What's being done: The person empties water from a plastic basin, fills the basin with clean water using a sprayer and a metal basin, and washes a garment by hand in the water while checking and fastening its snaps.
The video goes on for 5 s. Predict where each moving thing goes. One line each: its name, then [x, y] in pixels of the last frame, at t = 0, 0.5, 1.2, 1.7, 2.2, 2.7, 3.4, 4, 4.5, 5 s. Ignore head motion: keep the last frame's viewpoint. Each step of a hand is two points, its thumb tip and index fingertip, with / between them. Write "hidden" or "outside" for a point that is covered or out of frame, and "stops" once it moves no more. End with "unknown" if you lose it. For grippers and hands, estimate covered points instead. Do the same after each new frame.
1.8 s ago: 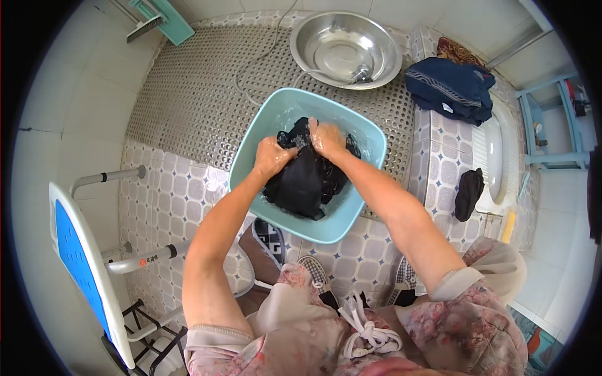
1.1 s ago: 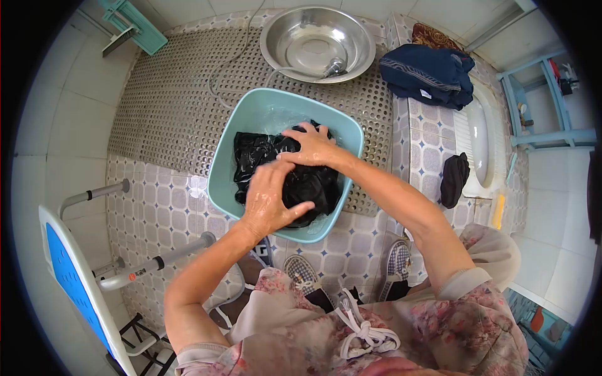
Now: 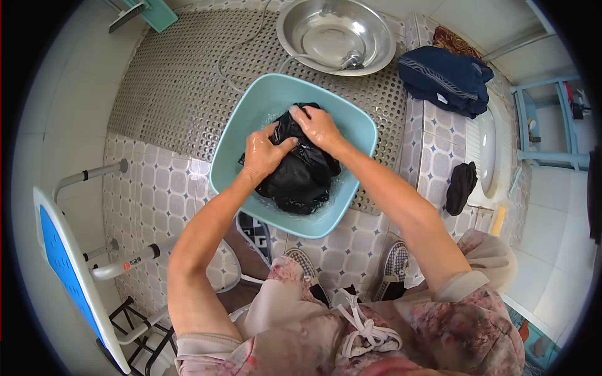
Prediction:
wet black garment: [299, 167] [304, 173] [293, 177] [290, 183] [297, 185] [297, 166] [283, 153] [309, 162] [253, 147] [291, 139]
left hand: [293, 140]/[283, 126] [302, 197]/[305, 153] [294, 163]/[279, 153] [266, 155]/[270, 154] [283, 142]/[280, 145] [258, 134]/[262, 145] [193, 110]/[209, 115] [296, 156]/[281, 104] [182, 141]/[191, 131] [224, 125]/[233, 129]
right hand: [293, 108]/[302, 121] [300, 145]/[297, 135] [280, 124]/[287, 125] [287, 135]/[284, 130] [290, 140]/[286, 130] [292, 106]/[289, 111] [335, 144]/[329, 115] [306, 128]/[299, 121] [306, 175]/[306, 140] [364, 80]/[355, 72]

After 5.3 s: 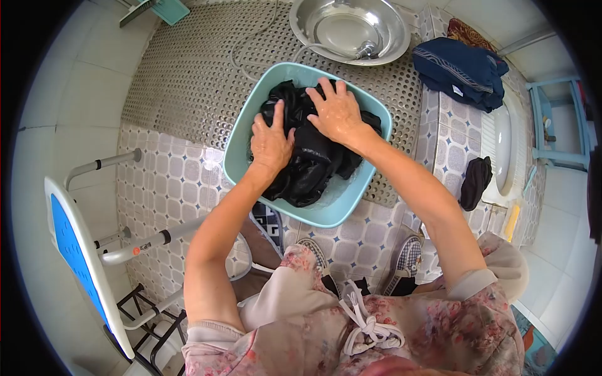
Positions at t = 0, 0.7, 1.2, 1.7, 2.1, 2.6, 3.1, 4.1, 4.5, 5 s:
wet black garment: [309, 150] [302, 152] [311, 160] [309, 161] [309, 166] [302, 162] [311, 163] [309, 166] [311, 155] [300, 147]
left hand: [290, 133]/[275, 102] [263, 110]/[280, 110] [280, 128]/[292, 132] [279, 120]/[286, 123] [296, 123]/[282, 105] [261, 105]/[276, 110] [279, 126]/[293, 121] [295, 128]/[273, 108] [293, 138]/[266, 90] [271, 121]/[272, 104]
right hand: [314, 116]/[311, 88] [311, 119]/[300, 102] [289, 106]/[295, 110] [301, 101]/[310, 103] [297, 124]/[301, 101] [284, 128]/[283, 111] [287, 107]/[295, 111] [302, 120]/[302, 104] [304, 117]/[293, 103] [312, 144]/[310, 108]

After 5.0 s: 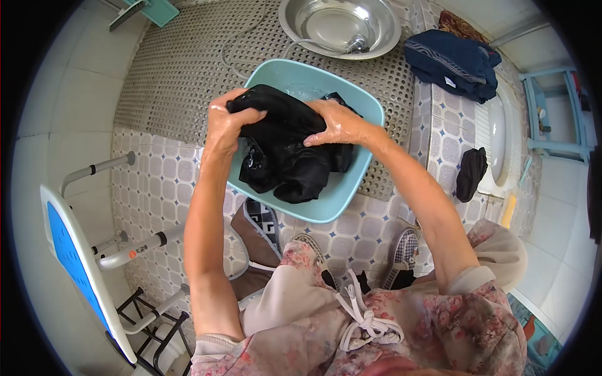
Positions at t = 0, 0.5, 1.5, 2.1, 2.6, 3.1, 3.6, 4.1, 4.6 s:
wet black garment: [292, 143] [291, 155] [300, 153] [298, 157] [307, 161] [302, 161] [296, 163] [288, 150] [299, 156]
left hand: [262, 118]/[262, 101] [247, 100]/[260, 94] [282, 111]/[266, 102] [261, 96]/[273, 100] [277, 117]/[288, 118] [273, 138]/[274, 138] [279, 149]/[274, 131] [245, 109]/[243, 101] [278, 114]/[277, 110]
right hand: [304, 140]/[301, 103] [286, 124]/[276, 102] [297, 109]/[296, 89] [288, 111]/[280, 102] [272, 86]/[278, 101] [288, 105]/[301, 108] [296, 146]/[290, 115] [333, 108]/[336, 96] [309, 113]/[300, 111]

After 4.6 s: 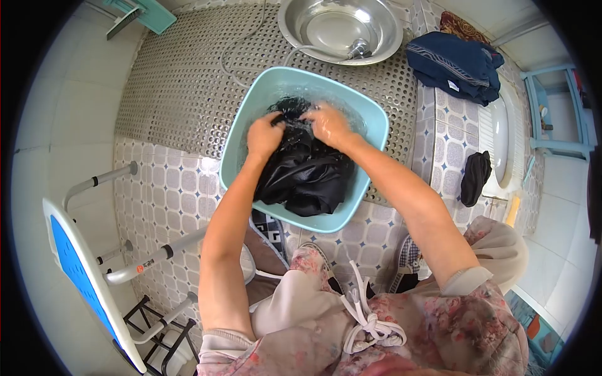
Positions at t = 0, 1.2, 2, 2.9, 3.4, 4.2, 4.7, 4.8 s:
wet black garment: [303, 164] [307, 170] [320, 156] [307, 175] [318, 157] [278, 147] [308, 139] [318, 138]
left hand: [281, 123]/[280, 119] [267, 119]/[278, 120] [257, 110]/[270, 112] [257, 119]/[272, 117] [326, 176]/[324, 133] [230, 160]/[222, 124] [233, 164]/[216, 141] [257, 177]/[243, 149]
right hand: [313, 121]/[303, 119] [286, 99]/[293, 107] [257, 176]/[252, 168] [265, 97]/[272, 103] [353, 147]/[335, 132] [333, 178]/[317, 137] [384, 88]/[357, 52] [394, 83]/[367, 59]

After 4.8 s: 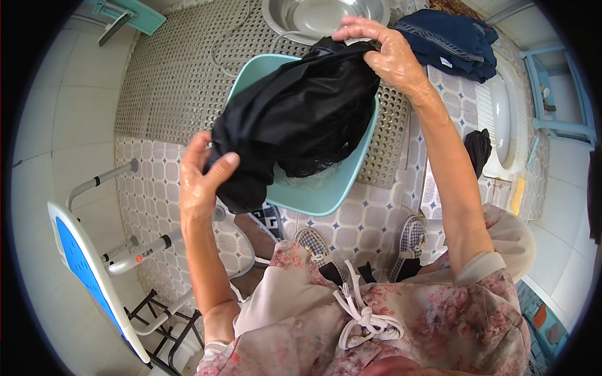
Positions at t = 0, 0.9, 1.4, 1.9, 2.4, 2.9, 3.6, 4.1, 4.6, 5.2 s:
wet black garment: [296, 118] [287, 152] [288, 142] [279, 140] [288, 141] [301, 147] [307, 149] [302, 143] [301, 153] [291, 144]
left hand: [237, 160]/[226, 135] [269, 111]/[253, 102] [230, 109]/[226, 104] [188, 124]/[183, 110] [202, 148]/[166, 121] [280, 151]/[259, 112] [289, 132]/[280, 102] [260, 105]/[253, 98] [276, 124]/[289, 124] [245, 114]/[239, 111]
right hand: [374, 58]/[343, 36] [320, 135]/[299, 111] [352, 81]/[340, 72] [316, 128]/[310, 98] [326, 125]/[329, 94] [327, 90]/[323, 86] [300, 129]/[288, 102] [286, 102]/[291, 88] [265, 85]/[274, 95] [281, 81]/[285, 78]

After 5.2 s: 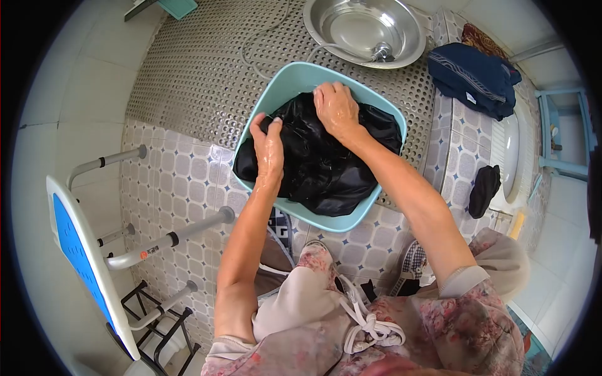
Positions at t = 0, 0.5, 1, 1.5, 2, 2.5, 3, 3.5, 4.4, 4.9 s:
wet black garment: [318, 158] [319, 162] [322, 172] [329, 173] [331, 172] [333, 134] [322, 163] [321, 162] [319, 173] [318, 167]
left hand: [277, 120]/[268, 115] [293, 122]/[278, 108] [286, 127]/[299, 123] [307, 158]/[274, 92] [303, 201]/[314, 179] [247, 179]/[265, 144] [290, 135]/[283, 121] [304, 127]/[276, 121] [286, 116]/[299, 117] [297, 123]/[310, 128]
right hand: [317, 92]/[320, 90] [314, 112]/[309, 100] [280, 119]/[288, 122] [287, 146]/[286, 109] [367, 174]/[353, 137] [409, 89]/[415, 62] [340, 136]/[325, 119] [328, 127]/[325, 104] [271, 119]/[280, 130] [295, 101]/[301, 114]

